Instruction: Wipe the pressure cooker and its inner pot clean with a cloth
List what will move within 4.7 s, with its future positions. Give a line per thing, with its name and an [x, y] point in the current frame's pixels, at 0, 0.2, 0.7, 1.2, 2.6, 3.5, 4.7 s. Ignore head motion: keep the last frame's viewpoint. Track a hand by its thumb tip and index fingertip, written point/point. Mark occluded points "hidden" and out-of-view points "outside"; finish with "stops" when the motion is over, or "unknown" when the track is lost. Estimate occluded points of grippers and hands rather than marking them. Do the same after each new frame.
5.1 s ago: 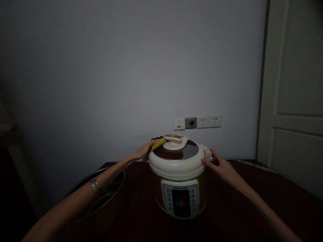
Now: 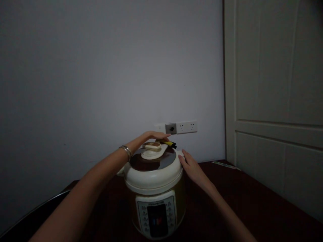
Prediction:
yellow and black cloth: [169, 143] [172, 145] [166, 143] [160, 160] [146, 146] hidden [159, 140]
left hand: [173, 136]/[171, 143] [174, 143]/[173, 150] [170, 154]/[168, 155] [155, 172]/[154, 171] [151, 138]/[151, 146] unknown
right hand: [179, 156]/[180, 150] [179, 156]/[180, 150] [179, 157]/[180, 150] [180, 157]/[180, 151] [180, 157]/[180, 151] [180, 157]/[180, 151] [166, 143]/[155, 142]

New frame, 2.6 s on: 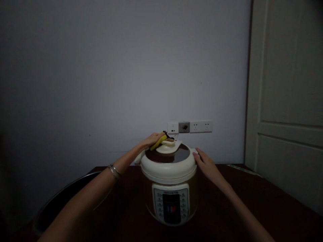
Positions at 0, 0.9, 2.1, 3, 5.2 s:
yellow and black cloth: [160, 141] hidden [172, 137] [179, 137] [164, 136]
right hand: [194, 154]/[193, 149] [194, 154]/[193, 149] [179, 139]/[168, 138] [178, 140]/[181, 145] unknown

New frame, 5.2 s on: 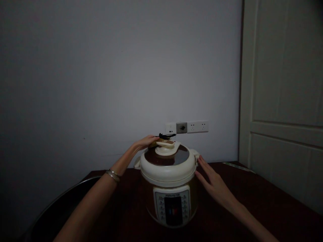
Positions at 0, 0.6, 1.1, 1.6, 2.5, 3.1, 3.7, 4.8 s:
yellow and black cloth: [163, 138] [155, 141] [154, 149] [175, 153] [179, 126] [172, 140] [175, 159] [192, 165]
left hand: [160, 139]/[162, 143] [157, 143]/[159, 146] [164, 150]/[162, 150] [188, 157]/[184, 158] [142, 153]/[143, 149] [144, 155]/[146, 151] stops

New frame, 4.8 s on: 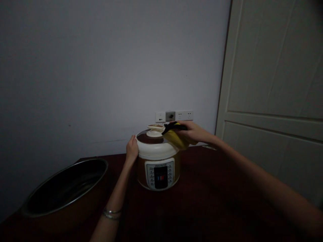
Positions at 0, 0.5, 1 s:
yellow and black cloth: [177, 136] [217, 213] [224, 223]
left hand: [135, 139]/[138, 135] [135, 138]/[138, 135] [135, 131]/[135, 136]
right hand: [176, 132]/[168, 128] [207, 193]/[200, 184] [202, 161]/[200, 150]

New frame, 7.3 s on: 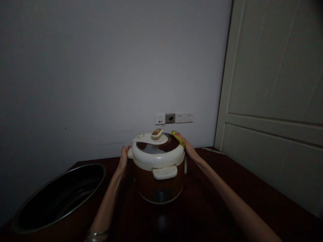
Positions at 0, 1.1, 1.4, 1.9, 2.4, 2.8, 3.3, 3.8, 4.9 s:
yellow and black cloth: [178, 138] [134, 147] [133, 150] [140, 170] [186, 181] [182, 166] [184, 161] [185, 144] [173, 170]
left hand: [124, 146]/[133, 145] [110, 152]/[120, 147] [106, 153]/[115, 148] [116, 149]/[123, 145] [133, 150]/[134, 151] [145, 158]/[145, 170] [158, 164]/[153, 176] [155, 162]/[149, 180] [128, 144]/[134, 145]
right hand: [182, 138]/[174, 135] [119, 163]/[116, 157] [121, 162]/[121, 154] [134, 187]/[128, 175] [193, 191]/[188, 177] [183, 176]/[181, 162] [185, 171]/[183, 158] [184, 142]/[180, 143] [179, 182]/[165, 177]

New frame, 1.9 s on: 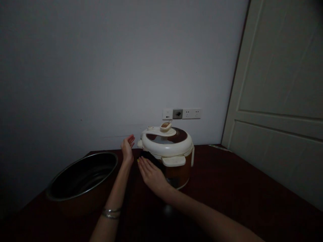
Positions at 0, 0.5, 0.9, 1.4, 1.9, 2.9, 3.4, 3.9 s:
yellow and black cloth: [149, 159] [194, 171] [190, 157] [192, 153] [192, 137] [182, 159] [199, 184] [116, 145]
left hand: [128, 139]/[133, 136] [145, 139]/[146, 140] [155, 148]/[156, 158] [168, 152]/[163, 162] [165, 150]/[159, 166] [140, 133]/[145, 135] [202, 182]/[203, 161] [116, 146]/[112, 142]
right hand: [144, 173]/[138, 163] [199, 180]/[195, 167] [190, 166]/[189, 153] [192, 162]/[190, 150] [192, 136]/[187, 137] [188, 170]/[174, 164] [200, 174]/[197, 161] [208, 158]/[204, 155]

